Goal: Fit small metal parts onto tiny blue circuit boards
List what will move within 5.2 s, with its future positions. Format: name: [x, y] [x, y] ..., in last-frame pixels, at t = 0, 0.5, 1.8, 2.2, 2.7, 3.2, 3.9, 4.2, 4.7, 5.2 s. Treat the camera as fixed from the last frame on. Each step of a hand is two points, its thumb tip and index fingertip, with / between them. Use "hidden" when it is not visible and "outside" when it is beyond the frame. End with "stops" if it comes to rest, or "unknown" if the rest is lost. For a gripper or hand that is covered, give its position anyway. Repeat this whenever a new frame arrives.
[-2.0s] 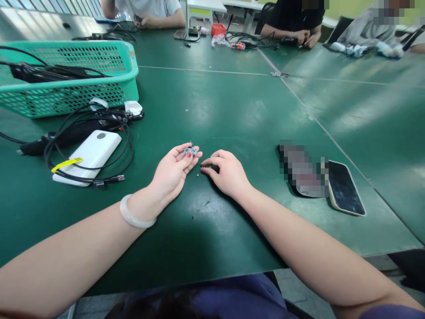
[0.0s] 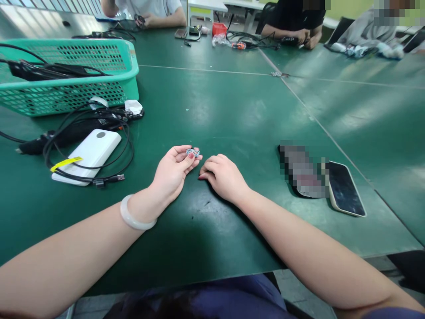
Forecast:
tiny blue circuit board: [193, 152] [203, 161] [198, 158] [199, 158] [199, 158] [201, 159] [206, 164] [206, 166] [203, 165] [203, 164]
tiny silver metal part: hidden hidden [208, 169] [210, 169] [211, 164] [211, 162] [212, 159] [209, 161] hidden hidden
left hand: [195, 153]/[190, 149] [211, 166]/[196, 161] [205, 159]/[194, 156] unknown
right hand: [200, 173]/[201, 176] [210, 162]/[208, 167] [211, 165]/[208, 168] [213, 165]/[211, 169] [215, 161]/[213, 164] [221, 157]/[213, 152] [215, 161]/[212, 157] [215, 162]/[209, 160] [210, 165]/[203, 163] [210, 162]/[202, 161]

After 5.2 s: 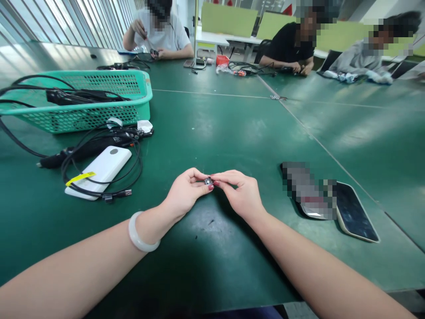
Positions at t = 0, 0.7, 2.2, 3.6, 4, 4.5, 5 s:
tiny blue circuit board: [209, 182] [203, 174] [208, 182] [207, 179] [208, 178] [192, 167] [198, 170]
left hand: [217, 186]/[205, 180] [210, 176]/[199, 174] [214, 186]/[204, 181] [215, 182]/[203, 178] [212, 180]/[202, 177] [199, 168]/[189, 166] [204, 172]/[194, 170]
right hand: [216, 180]/[208, 179] [212, 186]/[210, 183] [214, 181]/[218, 177] [216, 180]/[209, 182] [218, 179]/[214, 176] [195, 192]/[194, 169] [221, 181]/[214, 176]

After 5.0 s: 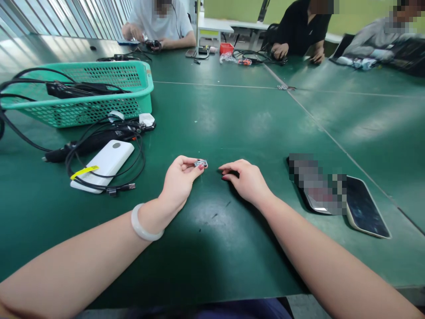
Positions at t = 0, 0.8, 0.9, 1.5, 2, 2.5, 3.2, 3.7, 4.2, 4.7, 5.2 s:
tiny blue circuit board: [201, 164] [204, 166] [205, 165] [206, 166] [206, 167] [208, 168] [208, 167] [208, 168] [208, 168] [212, 173] [212, 173]
small metal clip: [203, 160] [203, 160] [226, 177] [224, 175] [225, 175] [224, 171] [222, 173] hidden hidden hidden hidden
left hand: [208, 165]/[197, 163] [211, 167]/[200, 165] [211, 168]/[200, 165] [213, 169]/[201, 165] [213, 170]/[201, 166] [214, 171]/[202, 166] [214, 171]/[202, 166] [214, 171]/[202, 167] [214, 171]/[202, 167] [221, 179]/[207, 172] [220, 178]/[207, 172]
right hand: [225, 175]/[217, 170] [229, 171]/[223, 169] [230, 174]/[225, 173] [228, 174]/[227, 178] [230, 173]/[228, 177] [229, 171]/[225, 168] [222, 173]/[219, 173] [227, 170]/[223, 175] [230, 165]/[227, 166] [214, 173]/[214, 167] [213, 173]/[214, 170]

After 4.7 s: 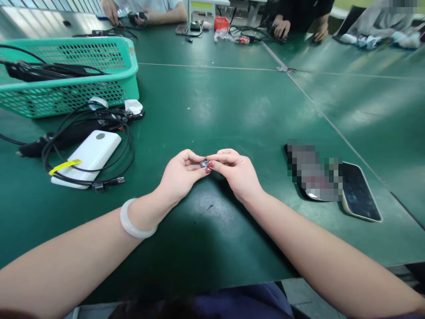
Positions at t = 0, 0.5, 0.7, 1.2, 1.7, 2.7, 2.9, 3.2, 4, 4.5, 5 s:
right hand: [207, 164]/[207, 158] [206, 164]/[208, 161] [206, 164]/[207, 161] [205, 164]/[211, 164] [206, 162]/[210, 164] [215, 163]/[213, 166] [215, 165]/[214, 168] [216, 164]/[214, 168] [216, 164]/[213, 165] [216, 165]/[211, 170] [217, 165]/[211, 170]

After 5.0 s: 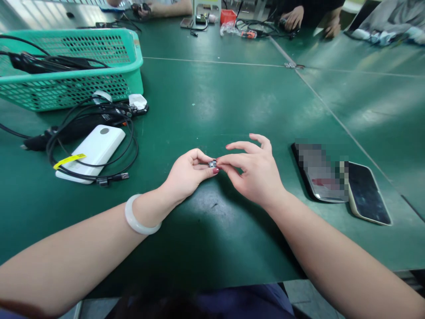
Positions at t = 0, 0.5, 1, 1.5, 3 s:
tiny blue circuit board: [213, 164] [215, 164] [211, 159] [204, 160] hidden
left hand: [223, 171]/[209, 163] [223, 169]/[209, 163] [219, 165]/[205, 159] [212, 169]/[199, 163] unknown
right hand: [223, 162]/[216, 168] [231, 152]/[234, 129] [220, 155]/[228, 125] [221, 157]/[235, 143] [240, 167]/[239, 175]

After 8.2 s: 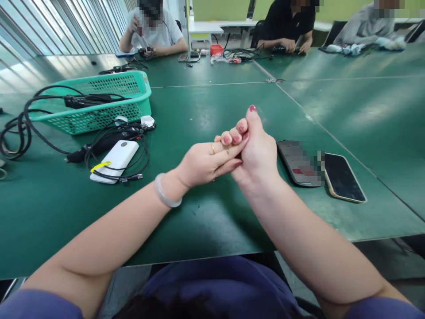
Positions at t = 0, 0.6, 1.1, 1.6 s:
tiny blue circuit board: [211, 171] [211, 171] [212, 163] [209, 160]
left hand: [238, 162]/[247, 152] [199, 166]/[201, 149] [214, 165]/[216, 165] [209, 157]/[212, 157]
right hand: [258, 95]/[239, 131] [251, 126]/[251, 141] [219, 163]/[214, 161] [216, 163]/[210, 160]

